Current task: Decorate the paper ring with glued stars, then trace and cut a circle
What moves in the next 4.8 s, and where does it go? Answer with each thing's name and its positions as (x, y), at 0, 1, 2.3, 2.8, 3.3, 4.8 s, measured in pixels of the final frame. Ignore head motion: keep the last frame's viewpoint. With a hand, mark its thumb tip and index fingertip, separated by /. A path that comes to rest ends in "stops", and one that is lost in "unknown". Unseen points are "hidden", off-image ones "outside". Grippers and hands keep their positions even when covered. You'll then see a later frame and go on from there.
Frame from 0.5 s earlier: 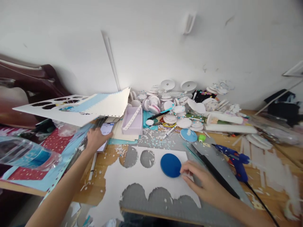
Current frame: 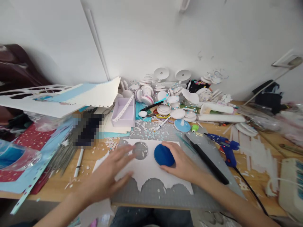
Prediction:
white foam sheet with circular cutouts: (147, 169) (147, 166) (136, 168) stops
white marker pen with teal band: (162, 124) (162, 124) hidden (178, 141) (179, 141) (159, 135)
black craft knife: (206, 160) (204, 150) (208, 155) stops
left hand: (129, 169)/(137, 155) (151, 140)/(156, 138) (150, 178)/(149, 188) (181, 207)/(171, 179) (168, 171)/(168, 174) (171, 171)/(168, 172)
right hand: (163, 165)/(162, 145) (207, 154)/(204, 154) unknown

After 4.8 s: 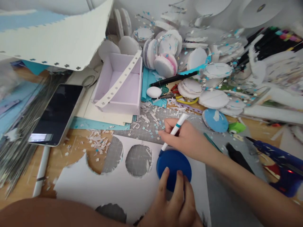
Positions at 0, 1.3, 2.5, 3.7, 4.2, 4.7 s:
dark blue disc: (174, 170) (177, 167) (188, 181) (174, 183) (175, 171) (209, 215)
white marker pen with teal band: (174, 132) outside outside (148, 155) (193, 129) hidden
left hand: (198, 211)/(190, 205) (177, 209)/(187, 204) (207, 213)/(188, 204) outside/(193, 218) outside/(194, 213) outside/(204, 198)
right hand: (161, 132)/(175, 137) (212, 202)/(217, 210) (190, 226)/outside (134, 161)/(158, 172) (179, 118)/(189, 138) unknown

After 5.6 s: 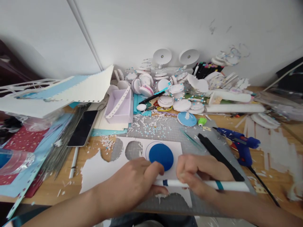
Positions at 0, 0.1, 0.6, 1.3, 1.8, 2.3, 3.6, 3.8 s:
dark blue disc: (161, 157) (161, 157) (161, 157) (160, 157) (160, 139) (156, 121) stops
white marker pen with teal band: (206, 185) (205, 193) (181, 162) (159, 119) (159, 119) hidden hidden hidden
black craft knife: (220, 156) (220, 156) (220, 156) (211, 149) (198, 150) (206, 157) (207, 142) (208, 138)
left hand: (169, 190)/(160, 178) (170, 204)/(154, 195) (158, 155)/(148, 163) (158, 144)/(158, 132) (160, 150)/(162, 129) (153, 138)/(158, 126) unknown
right hand: (179, 173)/(191, 187) (181, 186)/(194, 198) (185, 175)/(180, 164) (213, 153)/(213, 147) (201, 151)/(195, 145) (203, 154)/(194, 156) unknown

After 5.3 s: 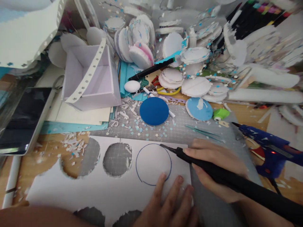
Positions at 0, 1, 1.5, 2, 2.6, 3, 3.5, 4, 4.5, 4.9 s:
black craft knife: (237, 182) (250, 187) (249, 170) (236, 159) (223, 148) (226, 151) (231, 158) (245, 162) (217, 139) (201, 125)
right hand: (194, 162)/(183, 156) (204, 169)/(196, 164) (216, 158)/(213, 151) unknown

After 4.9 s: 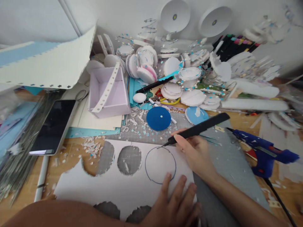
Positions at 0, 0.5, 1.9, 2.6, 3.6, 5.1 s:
smartphone: (54, 127) (54, 127) (54, 127) (54, 127) (54, 127) (55, 120)
black craft knife: (198, 129) (198, 132) (210, 127) (191, 132) (190, 135) (202, 131)
left hand: (194, 212)/(199, 201) (194, 210)/(200, 200) (194, 207)/(200, 200) (193, 212)/(201, 201) (193, 210)/(200, 201) (66, 128)/(44, 119)
right hand: (175, 134)/(173, 136) (172, 138)/(172, 138) (185, 130)/(180, 133) (165, 141)/(165, 140) (166, 145)/(163, 144) (187, 132)/(184, 141)

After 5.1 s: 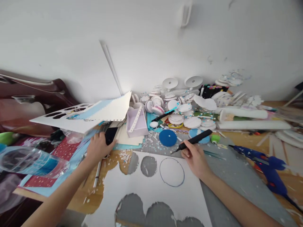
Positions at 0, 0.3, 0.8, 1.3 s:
smartphone: (109, 137) (108, 140) (114, 145) (114, 146)
left hand: (117, 140)/(107, 136) (117, 137)/(104, 135) (123, 140)/(110, 132) (101, 138)/(110, 143)

